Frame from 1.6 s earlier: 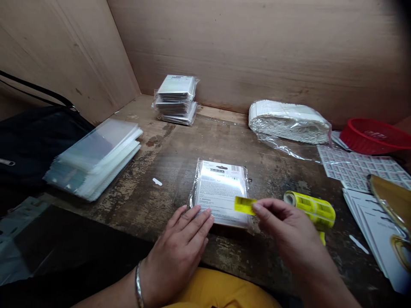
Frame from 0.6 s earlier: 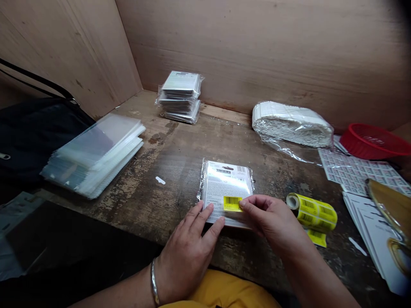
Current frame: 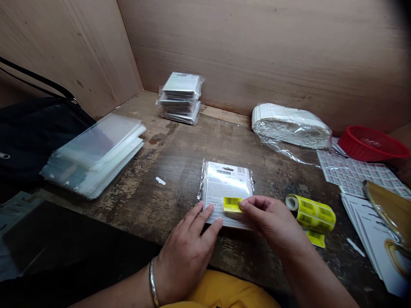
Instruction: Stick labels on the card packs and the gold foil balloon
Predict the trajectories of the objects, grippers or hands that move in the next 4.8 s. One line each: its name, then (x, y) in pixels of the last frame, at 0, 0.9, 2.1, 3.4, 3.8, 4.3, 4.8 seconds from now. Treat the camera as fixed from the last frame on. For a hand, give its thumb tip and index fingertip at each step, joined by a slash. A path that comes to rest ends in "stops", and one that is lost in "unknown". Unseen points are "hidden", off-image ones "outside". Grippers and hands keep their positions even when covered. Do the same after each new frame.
yellow barcode label: (233, 204) (239, 204) (233, 204) (232, 202) (236, 199) (268, 193) (264, 198)
left hand: (209, 235)/(221, 220) (204, 233)/(217, 219) (220, 227)/(228, 221) (219, 227)/(227, 221) (218, 227)/(227, 221) (225, 232)/(235, 225) (224, 232)/(234, 222)
right hand: (237, 201)/(243, 212) (242, 200)/(247, 210) (237, 200)/(240, 212) (236, 199)/(240, 210) (241, 195)/(244, 205) (275, 195)/(278, 199) (269, 197)/(270, 204)

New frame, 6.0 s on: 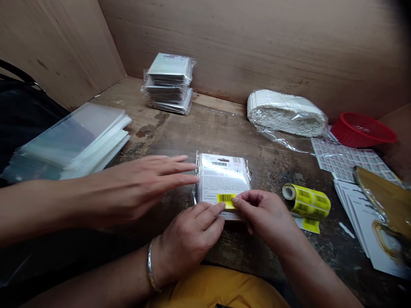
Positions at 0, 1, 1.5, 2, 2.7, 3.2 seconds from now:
yellow barcode label: (227, 201) (241, 185) (229, 190) (226, 190) stops
left hand: (215, 221)/(225, 217) (193, 202)/(220, 192) (221, 225)/(230, 208) (220, 220)/(228, 205) (224, 224)/(229, 207) (224, 221)/(229, 208)
right hand: (231, 200)/(235, 208) (245, 182)/(249, 192) (233, 186)/(239, 196) (231, 189)/(236, 199) (232, 192)/(234, 198) (234, 211)/(224, 191)

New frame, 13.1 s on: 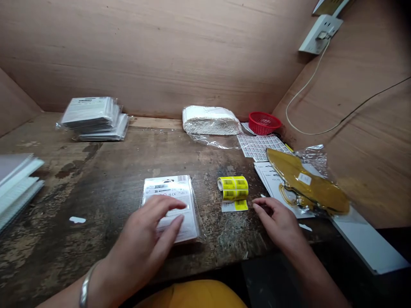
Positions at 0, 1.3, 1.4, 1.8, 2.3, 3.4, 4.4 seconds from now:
yellow barcode label: (241, 205) (244, 204) (243, 205) (243, 204) (242, 203) (266, 208) (184, 219)
left hand: (181, 214)/(185, 203) (239, 200)/(242, 198) (240, 200)/(242, 198) (237, 194)/(244, 196) (240, 194)/(245, 196) (240, 201)/(240, 203) (173, 217)/(170, 229)
right hand: (254, 204)/(252, 203) (246, 197)/(246, 189) (246, 200)/(247, 188) (250, 197)/(253, 187) (248, 202)/(247, 198) (274, 210)/(273, 206) (190, 218)/(191, 223)

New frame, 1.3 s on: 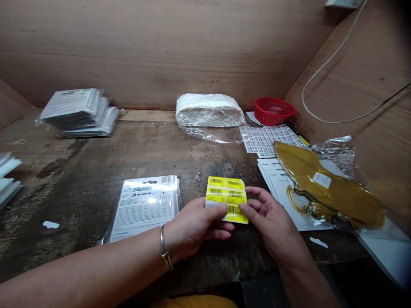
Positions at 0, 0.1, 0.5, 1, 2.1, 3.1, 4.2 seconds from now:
yellow barcode label: (237, 213) (236, 215) (236, 214) (234, 213) (262, 224) (154, 235) (185, 204)
left hand: (230, 210)/(235, 206) (231, 210)/(235, 206) (227, 202)/(237, 203) (231, 202)/(238, 204) (231, 210)/(232, 212) (134, 236)/(133, 249) (118, 255)/(133, 233)
right hand: (238, 207)/(241, 194) (238, 211)/(242, 194) (243, 207)/(249, 193) (241, 213)/(239, 209) (272, 231)/(271, 227) (154, 239)/(159, 242) (177, 206)/(189, 205)

